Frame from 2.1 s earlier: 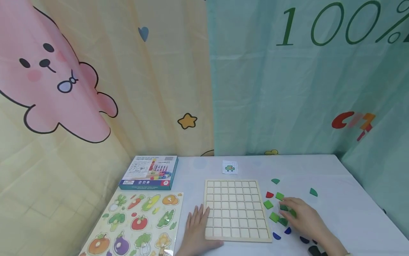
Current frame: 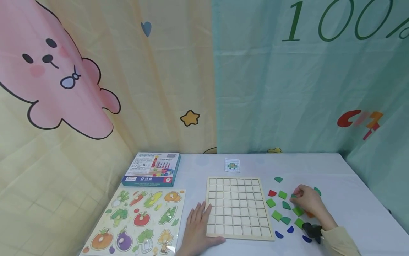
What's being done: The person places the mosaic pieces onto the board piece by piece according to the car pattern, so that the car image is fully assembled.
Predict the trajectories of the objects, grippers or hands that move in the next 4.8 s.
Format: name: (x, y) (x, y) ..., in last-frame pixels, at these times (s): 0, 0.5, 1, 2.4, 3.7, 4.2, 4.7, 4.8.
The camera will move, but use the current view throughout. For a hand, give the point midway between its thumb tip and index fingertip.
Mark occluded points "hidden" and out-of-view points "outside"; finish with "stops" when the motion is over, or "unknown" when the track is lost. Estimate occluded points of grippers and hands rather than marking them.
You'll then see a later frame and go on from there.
dark green quarter-circle tile: (293, 196) (287, 191) (270, 192) (240, 193) (228, 194) stops
right hand: (294, 199) (285, 194) (271, 193) (240, 195) (226, 194) (225, 197) stops

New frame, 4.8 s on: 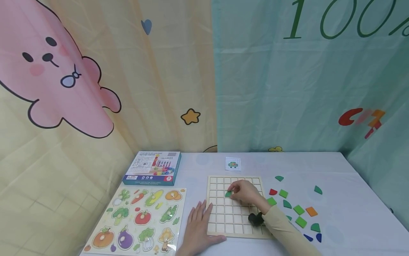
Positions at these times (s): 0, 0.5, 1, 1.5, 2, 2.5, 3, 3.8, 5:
light green square tile: (284, 193) (283, 193) (283, 193) (284, 193) (286, 193) (267, 189) (242, 194) (236, 194) (236, 193)
right hand: (228, 196) (260, 188) (283, 194) (283, 196) (285, 196) (266, 191) (242, 193) (235, 193) (255, 189)

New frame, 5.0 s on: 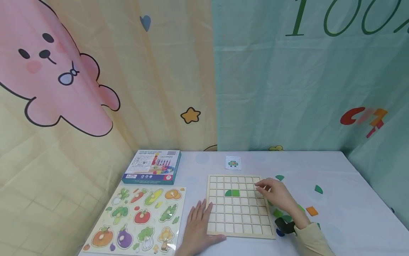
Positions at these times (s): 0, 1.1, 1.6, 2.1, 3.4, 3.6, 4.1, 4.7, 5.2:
dark green quarter-circle tile: hidden (286, 202) (287, 202) (285, 201) (243, 193) stops
right hand: (256, 189) (285, 205) (286, 205) (282, 204) (242, 193) (241, 193) (242, 194) (243, 195) (261, 192)

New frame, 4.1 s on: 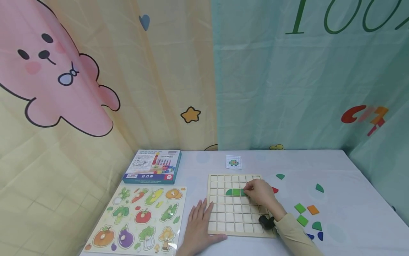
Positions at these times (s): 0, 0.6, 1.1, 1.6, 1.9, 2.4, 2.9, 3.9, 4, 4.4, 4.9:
dark green quarter-circle tile: (288, 218) (288, 218) (288, 218) (288, 218) (288, 218) (288, 215) (288, 214) (279, 208) (276, 208) (251, 206) (229, 201)
right hand: (243, 193) (243, 194) (262, 191) (284, 197) (284, 212) (286, 217) (288, 217) (280, 211) (275, 210) (251, 208) (229, 202)

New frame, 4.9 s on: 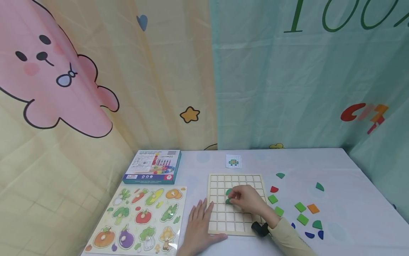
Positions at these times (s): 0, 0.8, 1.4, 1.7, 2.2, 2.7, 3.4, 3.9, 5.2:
right hand: (229, 202) (221, 199) (221, 199) (220, 200) (221, 200) (223, 201) (265, 197) (281, 211) (282, 214)

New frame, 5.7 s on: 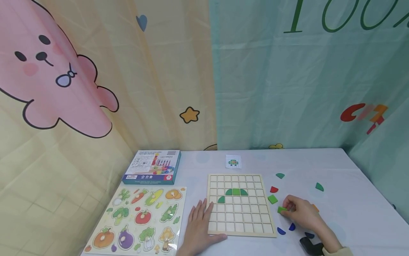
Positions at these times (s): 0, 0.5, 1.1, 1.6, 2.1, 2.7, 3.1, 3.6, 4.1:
light green square tile: (281, 210) (264, 201) (236, 199) (229, 199) stops
right hand: (282, 212) (263, 202) (236, 201) (230, 200) (229, 199) (229, 199) (229, 200) (244, 202) (282, 198)

